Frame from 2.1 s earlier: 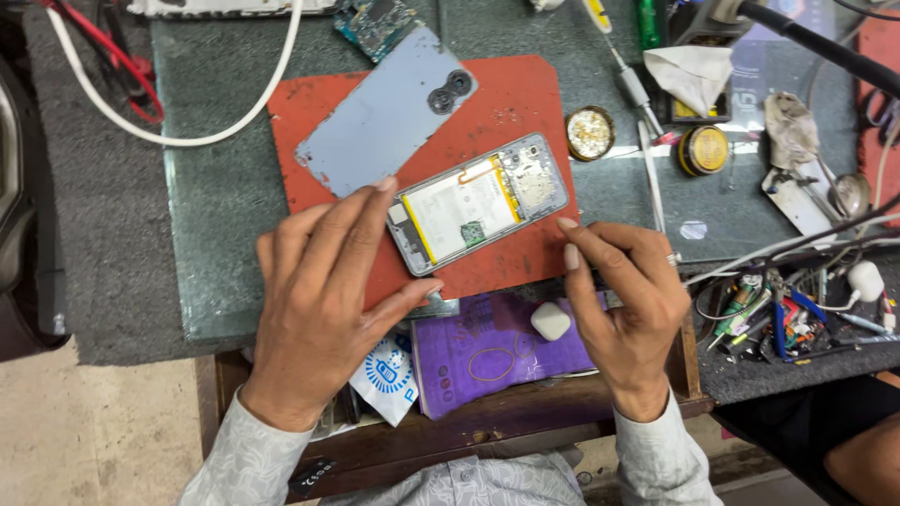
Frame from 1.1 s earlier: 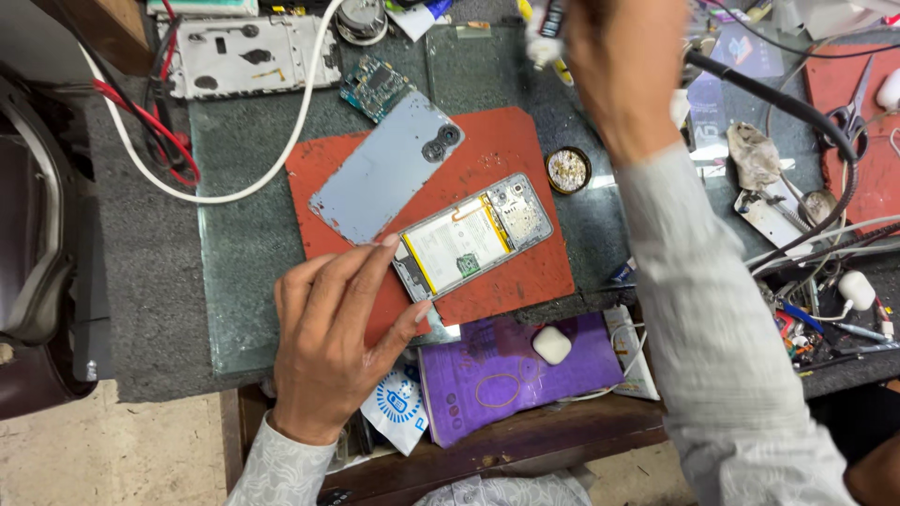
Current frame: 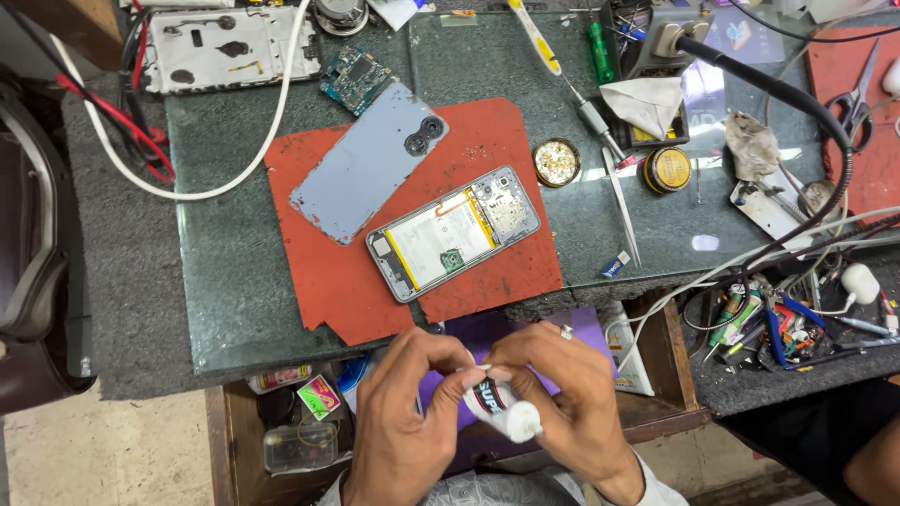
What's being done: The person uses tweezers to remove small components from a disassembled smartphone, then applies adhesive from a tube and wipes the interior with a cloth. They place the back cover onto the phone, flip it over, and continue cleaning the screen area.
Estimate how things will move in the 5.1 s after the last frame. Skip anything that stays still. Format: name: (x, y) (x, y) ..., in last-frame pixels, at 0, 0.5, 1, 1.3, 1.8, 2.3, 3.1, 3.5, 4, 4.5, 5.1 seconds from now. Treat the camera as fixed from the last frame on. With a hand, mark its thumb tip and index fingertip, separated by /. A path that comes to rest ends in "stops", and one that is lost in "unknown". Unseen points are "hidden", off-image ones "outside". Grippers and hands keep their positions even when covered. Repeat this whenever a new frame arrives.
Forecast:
white adhesive tube: (499, 403) (510, 385) (513, 368) (518, 371) (526, 371) (510, 376) (483, 405) (487, 404) (488, 396) (479, 385) (493, 385)
left hand: (477, 369)/(457, 361) (476, 366)/(459, 357) (472, 357)/(465, 345) (485, 359)/(479, 348) (487, 367)/(490, 351) (492, 375)/(489, 341) (473, 364)/(466, 362) (470, 360)/(473, 363) (476, 380)/(475, 348) (457, 364)/(469, 355) (483, 372)/(485, 365)
right hand: (494, 366)/(494, 358) (536, 369)/(503, 326) (522, 387)/(511, 344) (516, 385)/(509, 348) (518, 373)/(511, 346) (505, 394)/(501, 355) (498, 372)/(494, 359) (504, 379)/(500, 360) (510, 386)/(508, 355) (495, 361)/(498, 354) (527, 371)/(505, 357)

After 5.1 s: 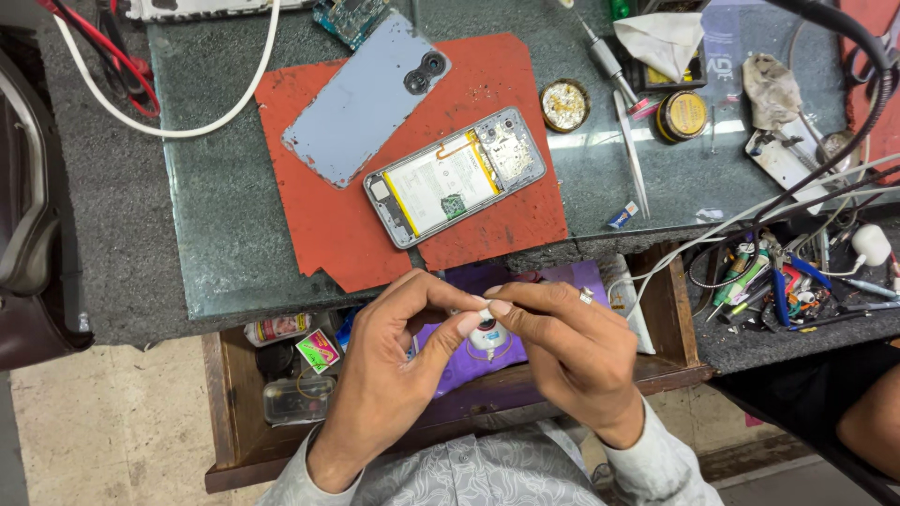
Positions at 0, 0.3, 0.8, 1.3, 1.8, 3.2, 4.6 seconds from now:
white adhesive tube: (487, 330) (491, 323) (540, 267) (558, 257) (548, 276) (536, 282) (503, 316)
left hand: (477, 317)/(479, 311) (460, 336)/(474, 315) (486, 302)/(474, 280) (476, 293)/(467, 260) (509, 302)/(498, 271) (377, 293)/(385, 319) (465, 304)/(446, 293)
right hand: (522, 317)/(499, 301) (504, 332)/(503, 307) (549, 275)/(556, 250) (562, 262)/(571, 243) (556, 283)/(566, 262) (544, 296)/(557, 274) (508, 338)/(511, 349)

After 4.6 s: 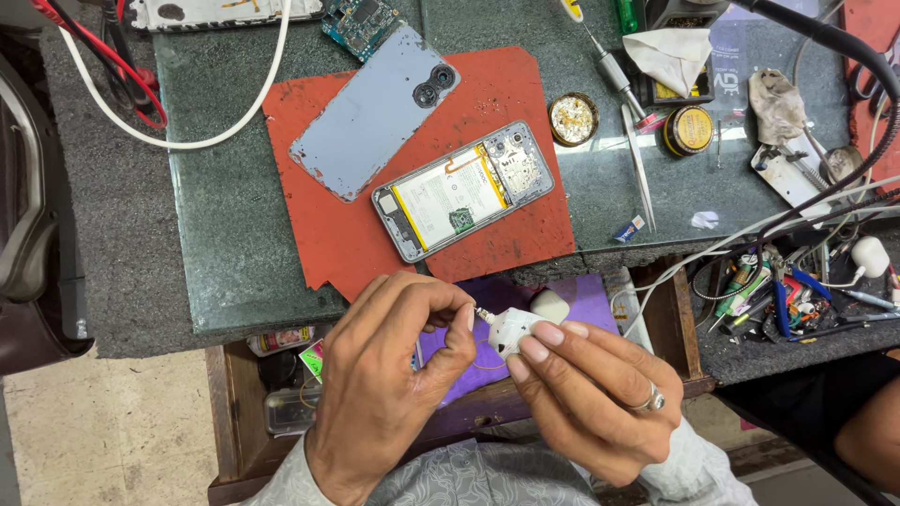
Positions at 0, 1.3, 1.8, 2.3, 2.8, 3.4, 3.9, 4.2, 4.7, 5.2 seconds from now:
white adhesive tube: (512, 332) (534, 310) (524, 311) (526, 311) (540, 295) (525, 202) (407, 162) stops
left hand: (475, 321)/(455, 309) (483, 313)/(474, 282) (485, 310)/(475, 296) (463, 306)/(447, 299) (386, 318)/(388, 329) (421, 289)/(401, 254) (435, 253)/(356, 204) (434, 252)/(355, 200) (438, 254)/(360, 201) (437, 249)/(362, 197)
right hand: (516, 354)/(520, 366) (559, 316)/(543, 293) (549, 320)/(534, 300) (543, 323)/(537, 298) (555, 310)/(550, 281) (530, 215)/(525, 183) (431, 166)/(408, 142) (432, 158)/(395, 135) (437, 158)/(398, 138) (451, 160)/(404, 136)

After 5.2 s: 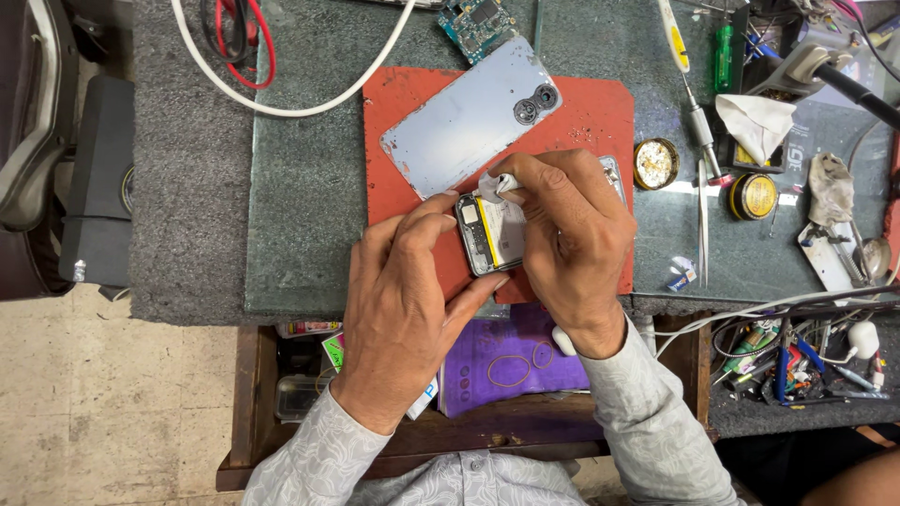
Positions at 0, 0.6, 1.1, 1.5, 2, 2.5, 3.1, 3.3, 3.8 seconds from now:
white adhesive tube: (495, 187) (509, 181) (529, 179) (541, 176) (554, 177) (566, 171) (587, 166) (592, 163) (612, 157)
right hand: (538, 196)/(506, 165) (550, 192)/(520, 160) (559, 185)/(539, 154) (571, 184)/(554, 155) (578, 181)/(572, 152) (592, 177)/(590, 146) (609, 171)/(609, 144) (612, 170)/(616, 142) (634, 163)/(638, 138)

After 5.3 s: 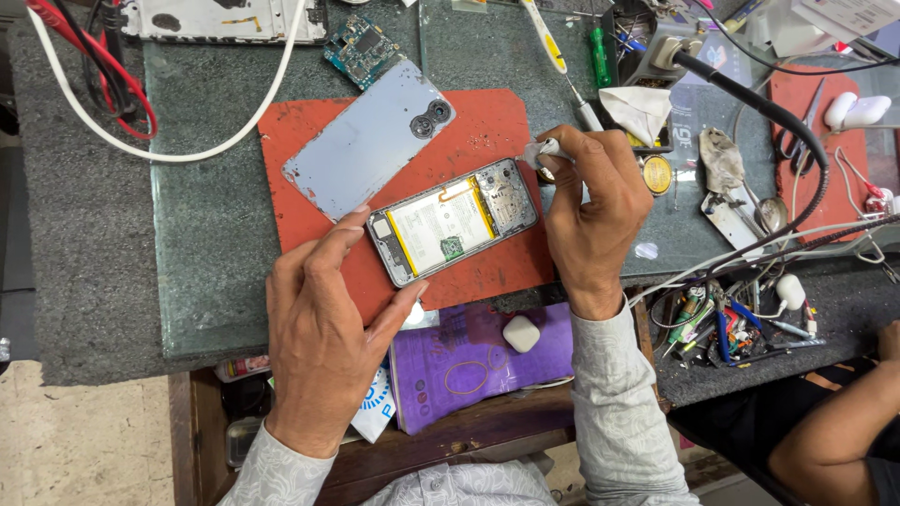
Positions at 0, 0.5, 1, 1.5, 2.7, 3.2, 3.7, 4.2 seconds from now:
white adhesive tube: (541, 152) (545, 167) (553, 185) (564, 206) (427, 232) (397, 217) stops
left hand: (423, 292)/(355, 228) (424, 293)/(353, 223) (423, 291)/(353, 221) (425, 292)/(355, 222) (416, 294)/(347, 222) (412, 295)/(340, 220) stops
right hand: (553, 152)/(551, 135) (563, 172)/(559, 148) (570, 188)/(568, 168) (584, 206)/(578, 195) (438, 241)/(434, 216) (415, 217)/(402, 197) (430, 222)/(399, 200) (434, 227)/(394, 200)

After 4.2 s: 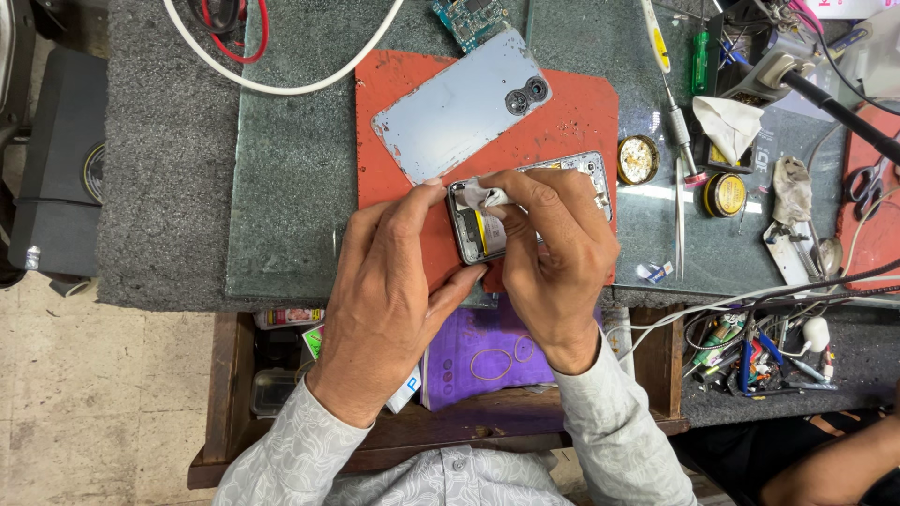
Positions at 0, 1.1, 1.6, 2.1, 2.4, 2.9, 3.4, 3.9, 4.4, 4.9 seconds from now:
white adhesive tube: (481, 197) (482, 202) (482, 203) (485, 210) (486, 218) (488, 233) (490, 246) (491, 260) (499, 263) (512, 259)
right hand: (518, 210)/(494, 174) (515, 211)/(490, 182) (516, 211)/(492, 183) (522, 217)/(499, 187) (523, 225)/(499, 196) (523, 238)/(499, 211) (523, 249)/(505, 226) (524, 262)/(506, 240) (532, 261)/(509, 243) (552, 261)/(521, 240)

